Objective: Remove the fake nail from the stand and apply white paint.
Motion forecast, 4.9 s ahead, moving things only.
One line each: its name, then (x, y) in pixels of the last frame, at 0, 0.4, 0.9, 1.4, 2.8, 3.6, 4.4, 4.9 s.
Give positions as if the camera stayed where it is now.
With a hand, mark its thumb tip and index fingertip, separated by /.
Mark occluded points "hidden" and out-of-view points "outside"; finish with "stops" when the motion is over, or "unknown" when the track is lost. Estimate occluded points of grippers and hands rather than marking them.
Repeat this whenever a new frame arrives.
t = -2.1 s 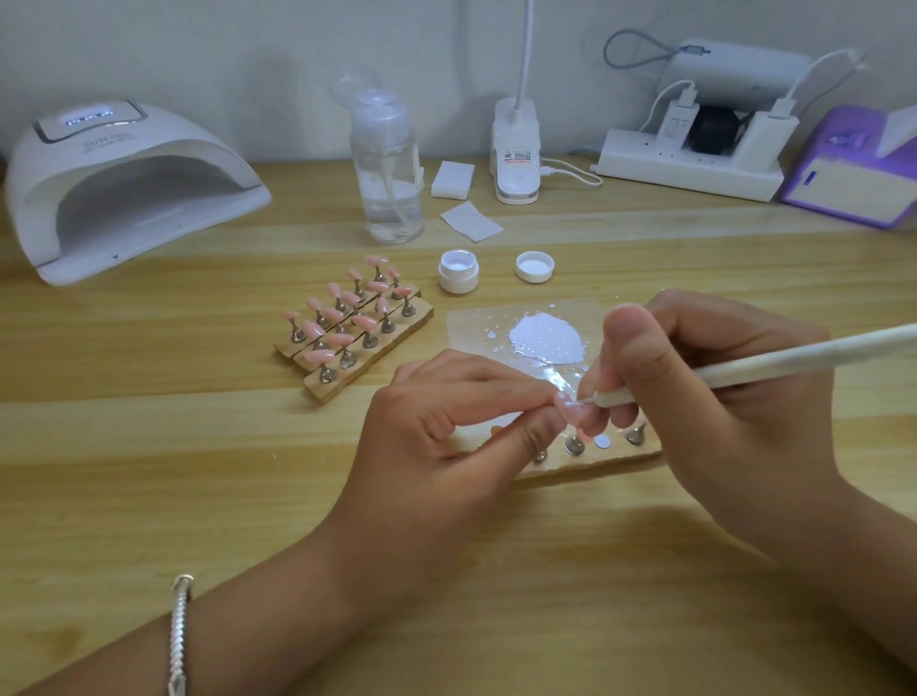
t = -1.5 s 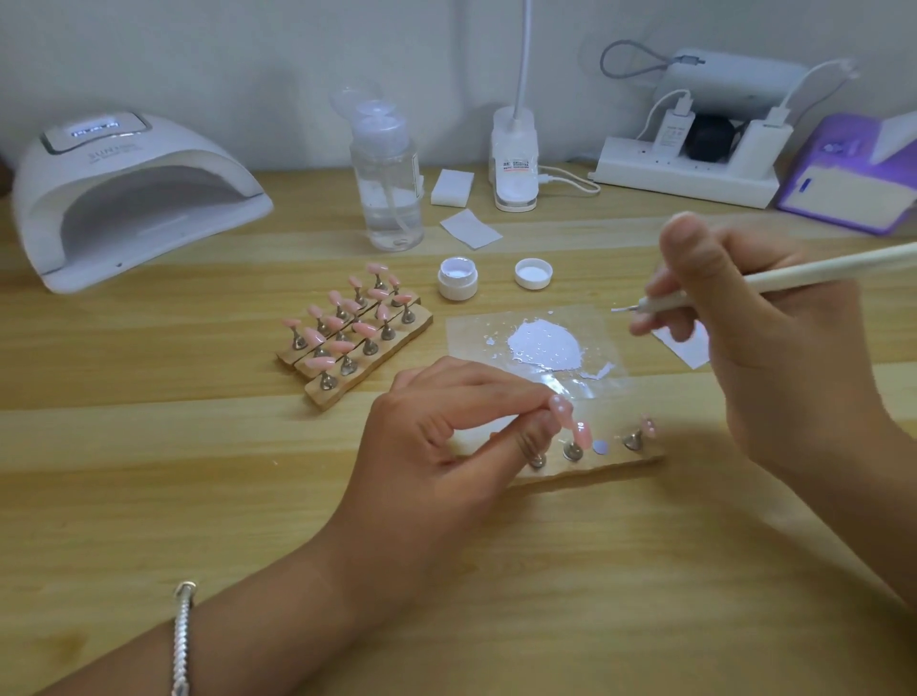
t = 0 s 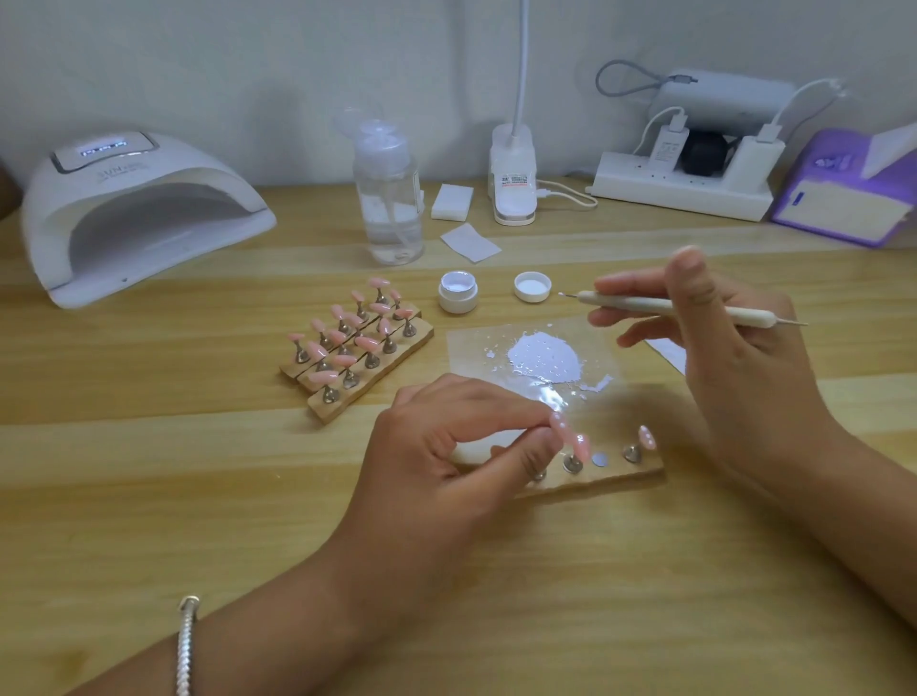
white dotting tool: (682, 309) (746, 341) (741, 365) (736, 368) (731, 365) hidden (701, 337) (671, 386)
pink fake nail on metal peg: (559, 429) (562, 428) (562, 427) (561, 429) (562, 427) (540, 398) (608, 394) (611, 446)
left hand: (562, 431)/(568, 413) (560, 428)/(571, 409) (566, 430)/(569, 413) (564, 429)/(572, 424) (562, 433)/(569, 408) (533, 401)/(544, 385) (586, 449)/(563, 393) (578, 491)/(544, 461)
right hand: (687, 241)/(602, 283) (670, 270)/(630, 354) (597, 329)/(618, 405) (593, 334)/(614, 414) (608, 318)/(624, 406) unknown

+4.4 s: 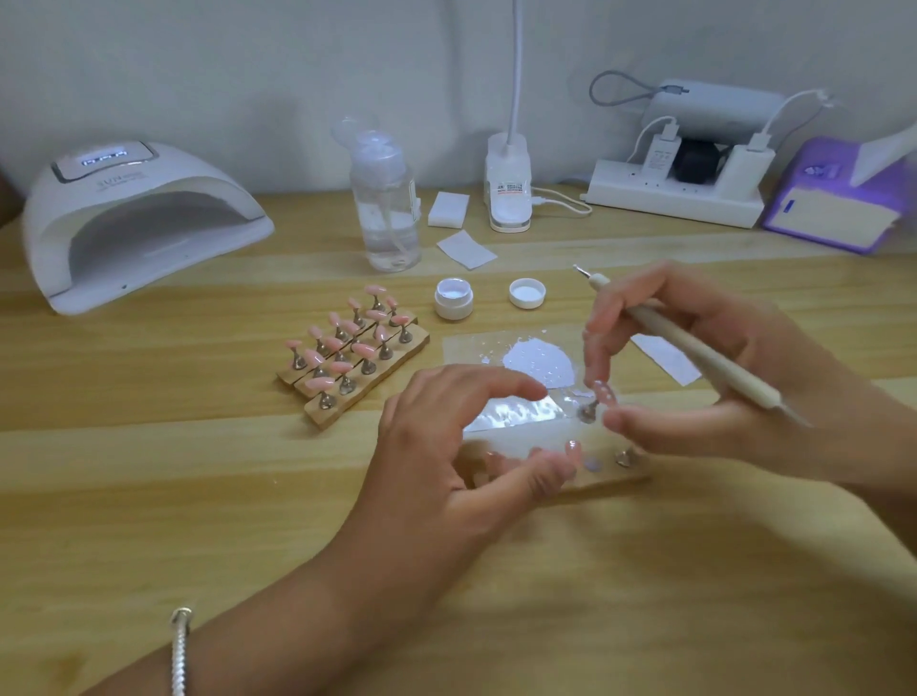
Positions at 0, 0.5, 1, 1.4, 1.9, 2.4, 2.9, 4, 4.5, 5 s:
white dotting tool: (688, 344) (661, 392) (661, 393) (639, 409) (659, 387) (652, 346) (663, 325) (711, 376) stops
pink fake nail on metal peg: (598, 400) (602, 451) stops
pink fake nail on metal peg: (572, 453) (572, 453) (572, 453) (573, 455) (557, 432) (518, 405) (525, 410) (555, 446) stops
left hand: (577, 454)/(555, 399) (571, 496)/(537, 465) (570, 494)/(538, 469) (571, 494)/(540, 469) (581, 451)/(578, 438) (535, 405)/(539, 399) (539, 418)/(548, 406) (569, 440)/(588, 455) (568, 441)/(587, 451) (567, 444)/(581, 451)
right hand: (588, 409)/(592, 328) (601, 456)/(579, 387) (595, 452)/(575, 388) (563, 467)/(561, 401) (560, 446)/(573, 381) (608, 310)/(589, 351) (636, 274)/(592, 316) (561, 345)/(601, 420) stops

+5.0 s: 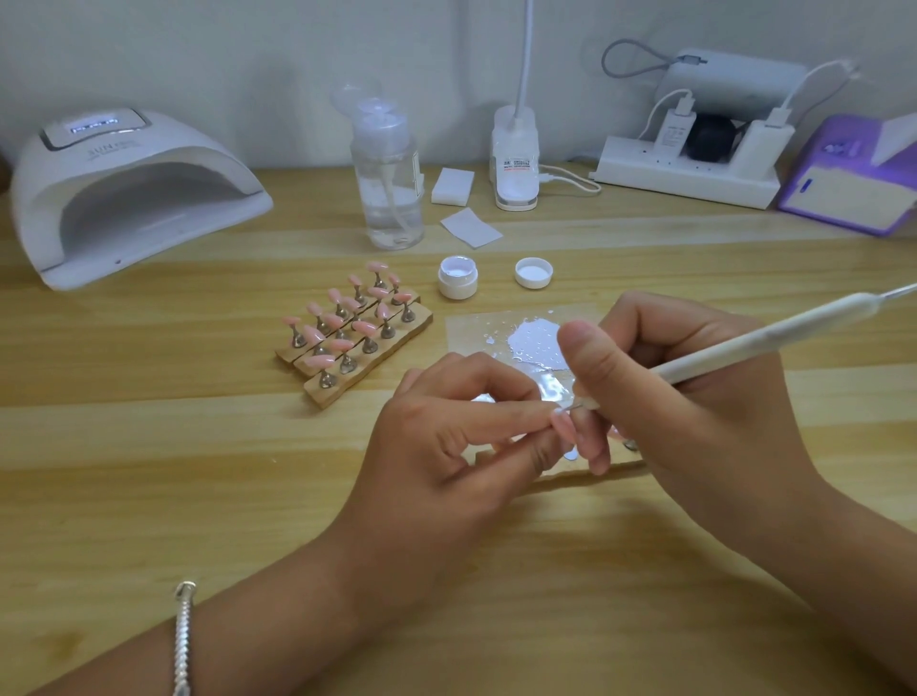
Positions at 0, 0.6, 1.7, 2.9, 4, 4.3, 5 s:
white dotting tool: (728, 353) (791, 292) (651, 325) (741, 358) (731, 360) stops
left hand: (577, 425)/(591, 433) (578, 421)/(584, 427) (573, 412)/(583, 400) (569, 415)/(581, 418) (575, 414)/(587, 407) stops
right hand: (569, 322)/(611, 401) (641, 247)/(680, 316) (616, 287)/(589, 337) (592, 313)/(614, 387) (588, 312)/(610, 394) (597, 304)/(616, 389) (588, 314)/(604, 389)

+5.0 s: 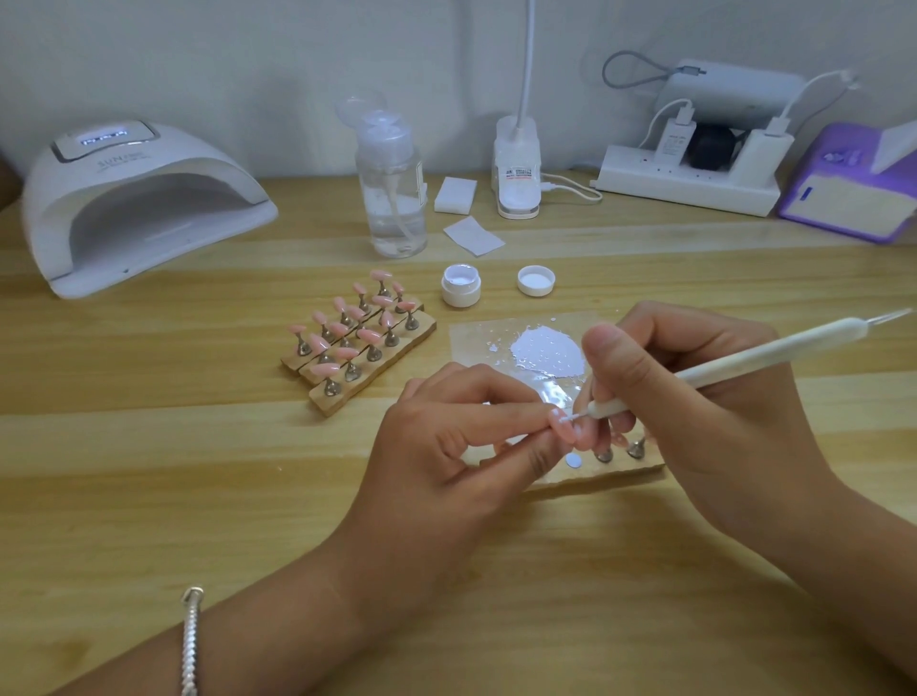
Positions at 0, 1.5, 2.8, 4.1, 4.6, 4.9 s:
white dotting tool: (731, 366) (700, 287) (649, 317) (728, 353) (735, 367) (735, 368)
left hand: (576, 423)/(589, 417) (578, 417)/(587, 401) (576, 422)/(591, 419) (564, 422)/(575, 430) (564, 423)/(582, 428) (566, 423)/(584, 428)
right hand: (591, 323)/(607, 398) (623, 303)/(611, 303) (591, 329)/(581, 340) (582, 321)/(607, 400) (592, 337)/(602, 411) (583, 334)/(597, 411)

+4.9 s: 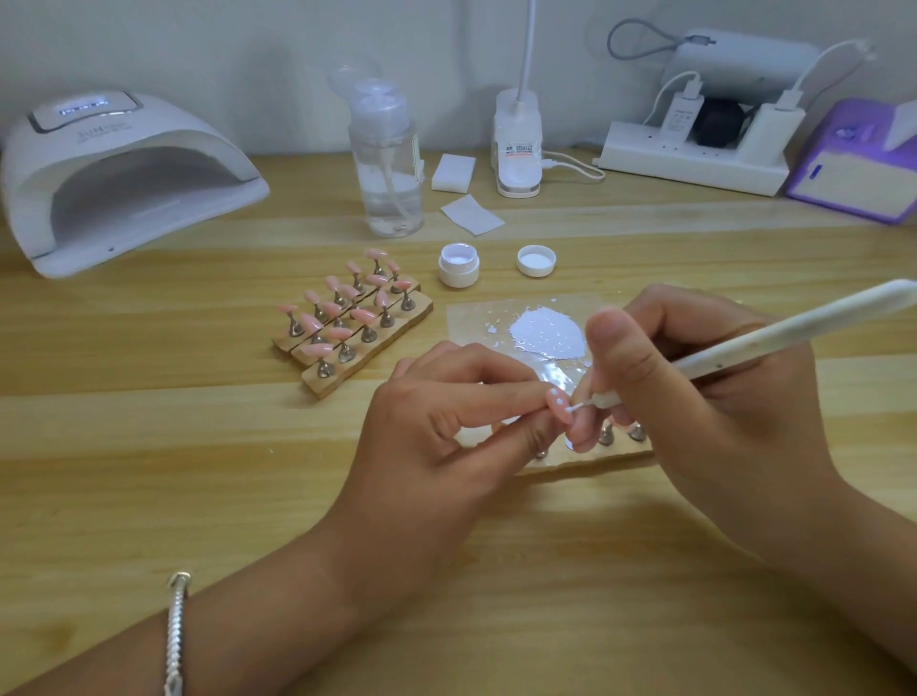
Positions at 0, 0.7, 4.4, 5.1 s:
white dotting tool: (748, 344) (755, 343) (687, 321) (655, 312)
pink fake nail on metal peg: (560, 405) (561, 406) (580, 435) (580, 435)
left hand: (568, 404)/(585, 409) (572, 405)/(581, 399) (562, 440)/(562, 443) (562, 433)/(556, 448)
right hand: (586, 310)/(600, 391) (613, 306)/(616, 389) (663, 266)/(592, 304) (646, 259)/(584, 312)

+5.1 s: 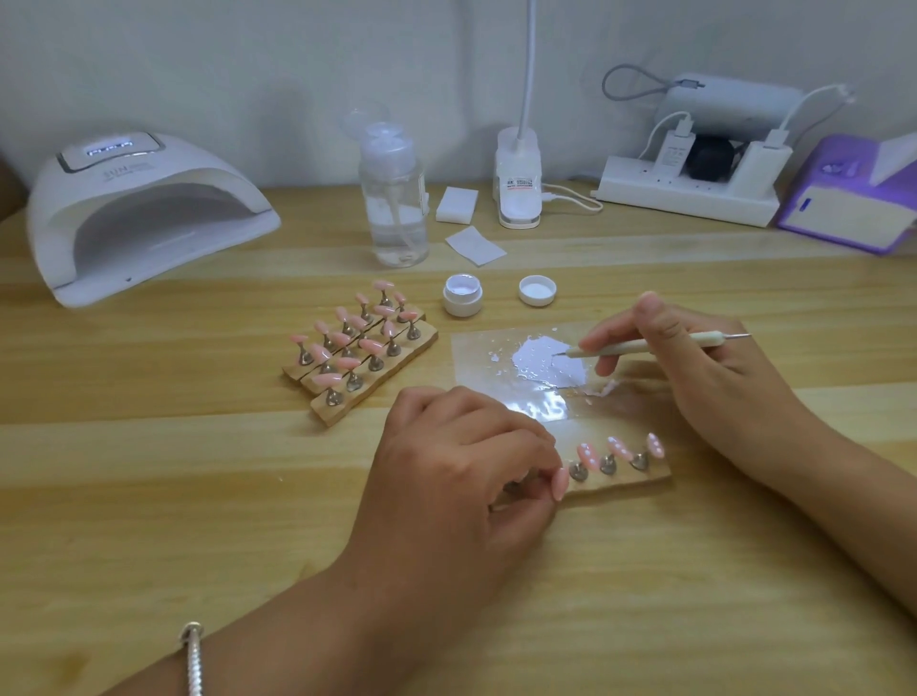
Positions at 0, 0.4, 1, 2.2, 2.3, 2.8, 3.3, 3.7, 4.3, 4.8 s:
white dotting tool: (652, 344) (657, 341) (738, 376) (745, 395) (746, 395) (749, 387) (741, 392) (743, 388) (768, 344) (664, 337)
pink fake nail on metal peg: (559, 484) (565, 470) (564, 434) (570, 442) (570, 442) (569, 442) (570, 443) (571, 443) (569, 442) (563, 437)
left hand: (564, 463)/(558, 478) (563, 455)/(560, 469) (573, 444)/(581, 434) (575, 443)/(593, 444) (574, 445)/(593, 444) (571, 443)/(586, 444) (573, 445)/(591, 440) (573, 447)/(588, 446) (565, 442)/(585, 435) (573, 434)/(587, 430)
right hand: (642, 295)/(584, 344) (649, 290)/(586, 335) (628, 311)/(600, 374) (590, 350)/(601, 421) (590, 347)/(602, 422) (600, 338)/(612, 417) (583, 347)/(602, 422) (596, 346)/(610, 422) (657, 279)/(668, 359) (631, 287)/(592, 340)

